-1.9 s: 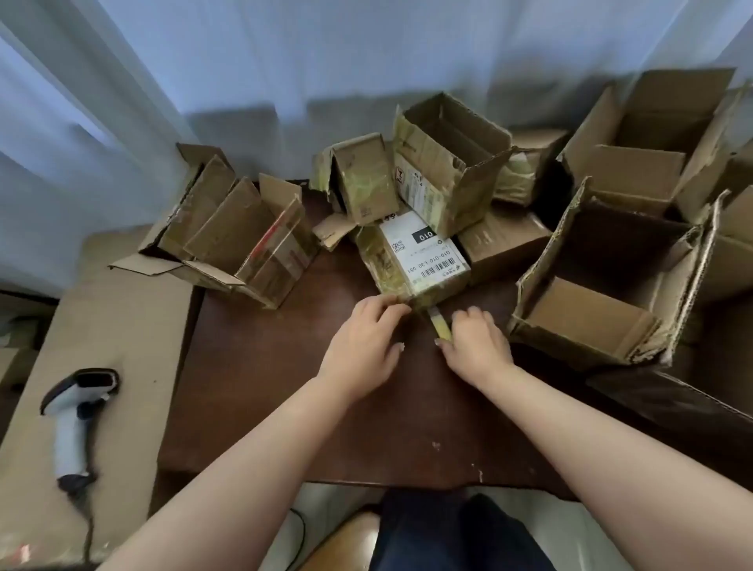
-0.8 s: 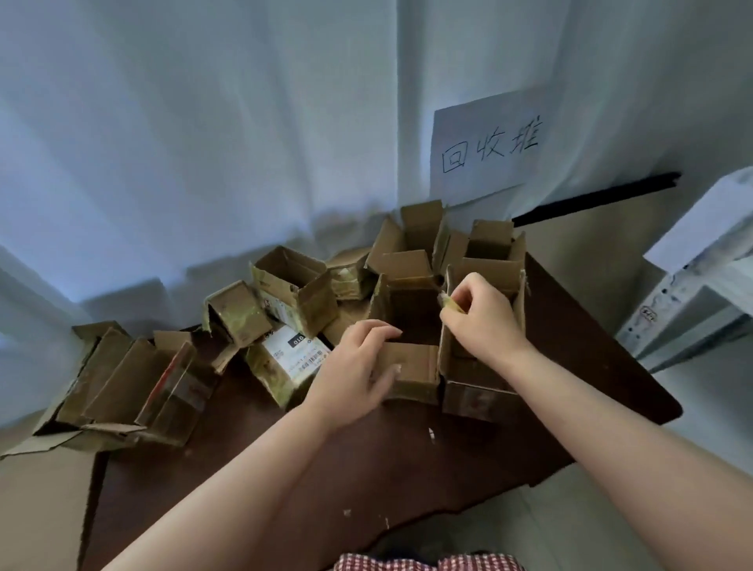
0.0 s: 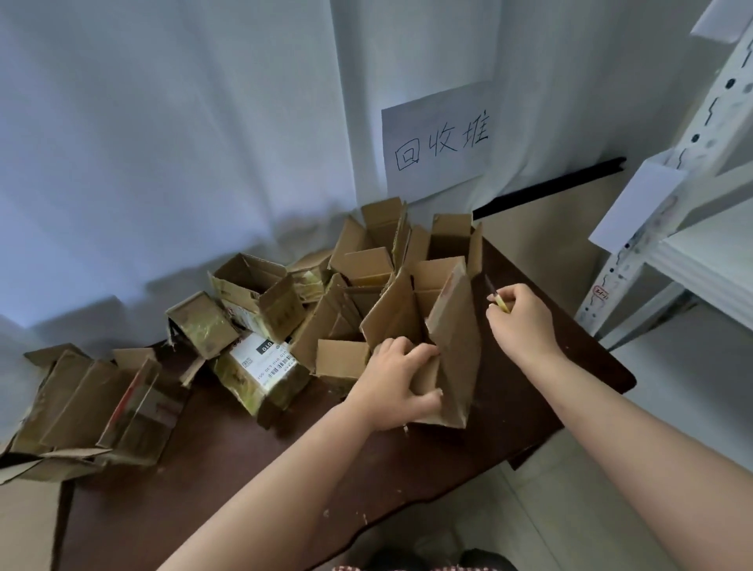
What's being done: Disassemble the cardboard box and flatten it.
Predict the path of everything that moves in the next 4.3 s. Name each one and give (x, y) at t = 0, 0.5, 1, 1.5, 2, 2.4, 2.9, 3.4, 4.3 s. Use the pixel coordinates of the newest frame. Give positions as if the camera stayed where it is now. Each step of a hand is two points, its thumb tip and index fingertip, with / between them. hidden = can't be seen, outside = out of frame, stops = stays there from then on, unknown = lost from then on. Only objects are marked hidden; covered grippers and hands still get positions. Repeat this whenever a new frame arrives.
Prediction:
yellow utility knife: (501, 304) (444, 237) (345, 251) (265, 238) (254, 257) (216, 260) (110, 338) (135, 481) (187, 552)
cardboard box with red-printed tape: (433, 341) (349, 306) (254, 308) (169, 278) (216, 270) (204, 277) (140, 293) (158, 367) (111, 492)
left hand: (443, 389)/(436, 346) (242, 248)/(266, 247) (131, 291)/(174, 308) (80, 244)/(79, 257) (96, 240)/(124, 259) (75, 251)/(105, 268) outside/(42, 314) (19, 456)/(67, 408) outside
right hand: (493, 302)/(493, 293) (432, 229)/(424, 242) (300, 255)/(310, 248) (262, 238)/(251, 234) (234, 254)/(233, 253) (204, 255)/(204, 256) (112, 317)/(130, 324) (164, 463)/(156, 469) (191, 553)/(207, 541)

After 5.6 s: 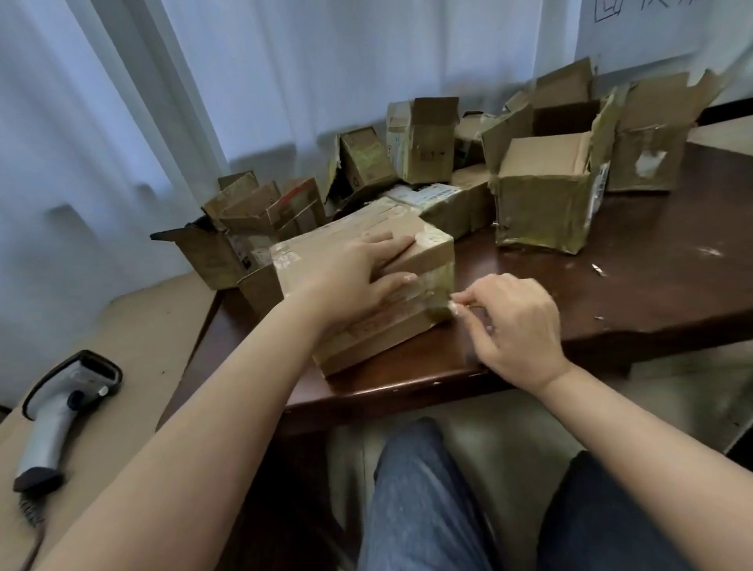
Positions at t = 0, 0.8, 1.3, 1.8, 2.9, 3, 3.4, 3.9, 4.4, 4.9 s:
yellow utility knife: (454, 299) (432, 305) (439, 299) (504, 281) (493, 283) (489, 286) (484, 283) (477, 286) (476, 298) (510, 289)
cardboard box with red-printed tape: (365, 286) (369, 289) (370, 289) (371, 288) (374, 288) (375, 289) (374, 289) (373, 289) (374, 289) (393, 288)
left hand: (417, 273)/(417, 230) (410, 269)/(417, 233) (411, 271)/(417, 232) (405, 281)/(414, 233) (406, 279)/(415, 233) (408, 280)/(415, 235) (407, 278)/(413, 234) (408, 277)/(415, 233) (408, 277)/(414, 233) (446, 239)/(434, 213)
right hand: (456, 300)/(462, 302) (440, 301)/(451, 304) (449, 294)/(458, 296) (503, 280)/(510, 284) (487, 281)/(488, 276) (487, 285)/(482, 277) (484, 284)/(481, 275) (477, 287)/(472, 278) (484, 301)/(477, 291) (508, 285)/(508, 282)

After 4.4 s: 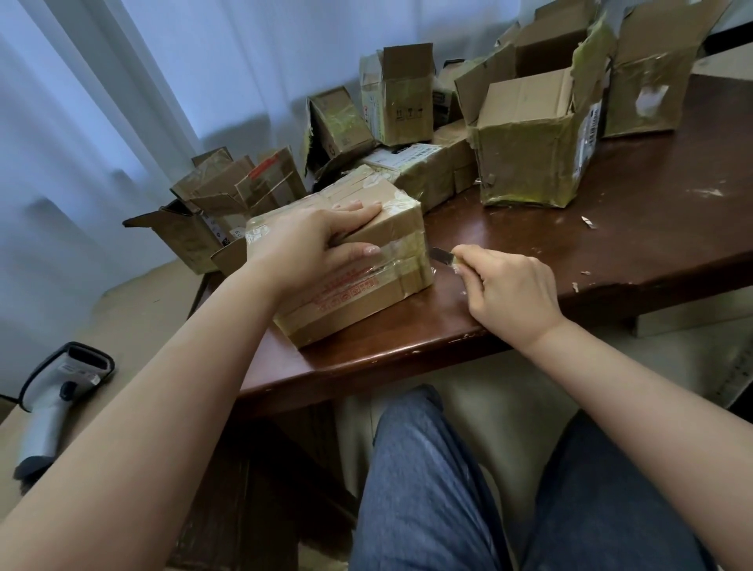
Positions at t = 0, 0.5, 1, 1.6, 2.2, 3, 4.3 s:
yellow utility knife: (454, 261) (489, 248) (492, 254) (546, 306) (538, 304) (527, 309) (453, 256)
cardboard box with red-printed tape: (344, 259) (365, 257) (374, 257) (407, 255) (411, 255) (412, 259) (362, 276)
left hand: (378, 244)/(383, 196) (415, 199)/(404, 173) (364, 291)/(378, 222) (470, 243)/(453, 191) (469, 243)/(450, 194) (469, 242)/(453, 194) (350, 288)/(345, 240)
right hand: (462, 263)/(455, 254) (485, 244)/(486, 241) (492, 254)/(488, 235) (537, 303)/(541, 292) (532, 303)/(534, 282) (530, 317)/(529, 286) (426, 275)/(432, 214)

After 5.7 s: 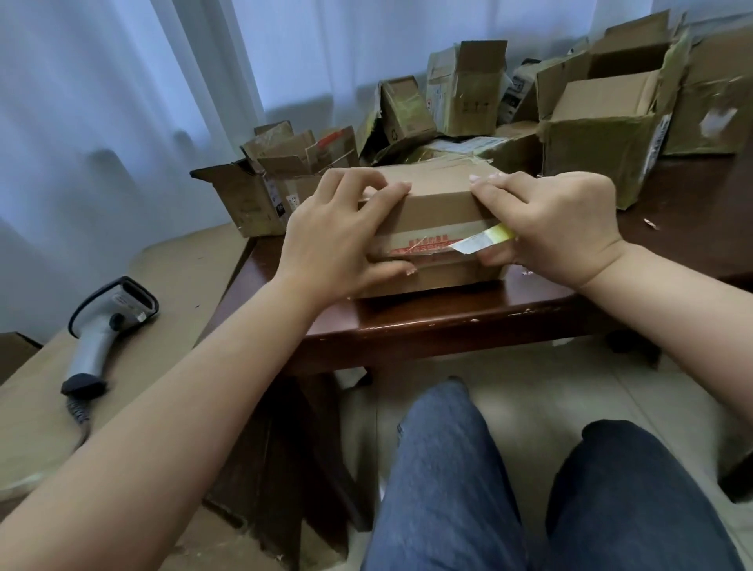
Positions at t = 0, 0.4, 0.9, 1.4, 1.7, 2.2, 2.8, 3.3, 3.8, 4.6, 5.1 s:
yellow utility knife: (492, 237) (484, 249) (505, 185) (519, 141) (518, 155) (449, 274) (554, 224) (489, 213) (526, 236) (546, 222) (673, 213)
cardboard box with red-printed tape: (426, 226) (421, 236) (420, 231) (419, 223) (423, 233) (424, 233) (430, 238) (428, 234) (434, 243) (425, 229) (481, 243)
left hand: (414, 267)/(399, 186) (385, 262)/(384, 206) (390, 217)/(351, 238) (389, 171)/(364, 173) (397, 192)/(426, 178) (390, 229)/(417, 180) (413, 242)/(420, 181) (412, 249)/(409, 180) (404, 239)/(408, 179) (347, 257)/(317, 177) (376, 271)/(411, 217)
right hand: (470, 231)/(483, 176) (489, 221)/(481, 180) (497, 198)/(472, 176) (477, 142)/(493, 170) (471, 159)/(500, 170) (453, 271)/(426, 254) (527, 204)/(501, 215) (437, 233)/(517, 178) (463, 241)/(546, 191) (519, 226)/(509, 217) (644, 175)/(611, 200)

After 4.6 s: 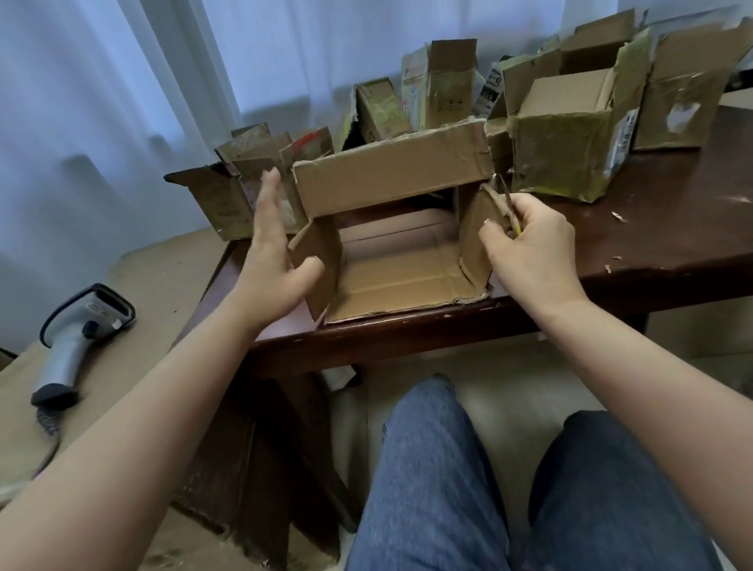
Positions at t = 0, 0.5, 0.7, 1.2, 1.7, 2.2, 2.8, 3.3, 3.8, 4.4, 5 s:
yellow utility knife: (512, 217) (629, 204) (612, 195) (565, 217) (558, 189) (507, 165) (461, 189) (449, 249) (448, 240) (464, 221) (462, 229)
cardboard box with red-printed tape: (394, 226) (450, 239) (446, 245) (427, 264) (430, 260) (410, 271) (421, 261) (420, 272) (424, 278) (424, 259) (425, 263)
left hand: (319, 256)/(286, 177) (350, 270)/(382, 214) (345, 276)/(394, 234) (365, 326)/(375, 294) (399, 242)/(402, 217) (381, 301)/(393, 228) (423, 266)/(399, 222) (437, 273)/(410, 230) (410, 248)/(382, 226) (406, 221)/(389, 213) (408, 240)/(389, 213)
right hand: (485, 221)/(476, 213) (599, 168)/(572, 193) (583, 177)/(576, 231) (513, 217)/(531, 239) (510, 194)/(522, 211) (482, 154)/(466, 165) (442, 184)/(435, 177) (441, 245)/(433, 227) (450, 237)/(436, 213) (468, 219)/(456, 210) (459, 227)/(449, 208)

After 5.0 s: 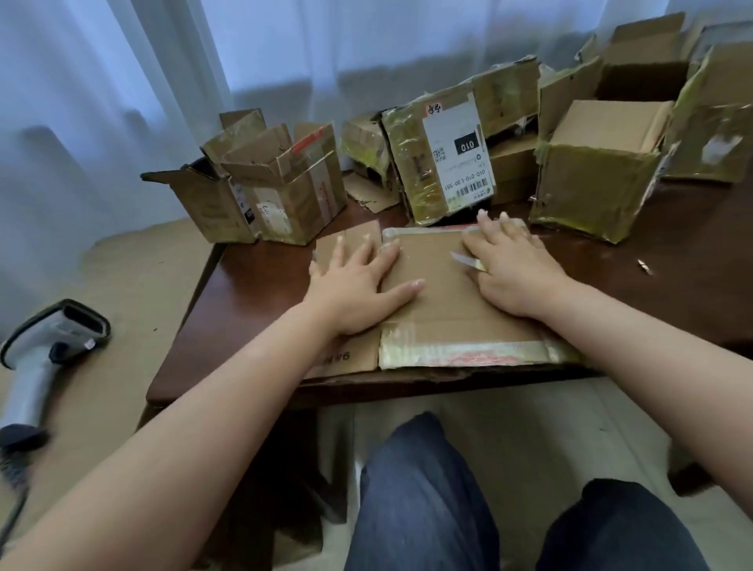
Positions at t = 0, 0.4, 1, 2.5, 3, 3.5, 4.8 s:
yellow utility knife: (475, 264) (474, 269) (539, 273) outside outside outside outside
cardboard box with red-printed tape: (433, 300) (431, 311) (436, 300) outside outside outside outside
open cardboard box with torn white label patch: (714, 118) (714, 118) (714, 118) hidden outside (707, 83) (635, 100)
left hand: (419, 281)/(398, 241) (426, 296)/(405, 255) (390, 291)/(331, 265) outside outside (740, 148)/(734, 136) (706, 174)/(675, 173)
right hand: (473, 263)/(462, 237) (470, 267)/(465, 244) (508, 270)/(540, 289) outside outside outside outside

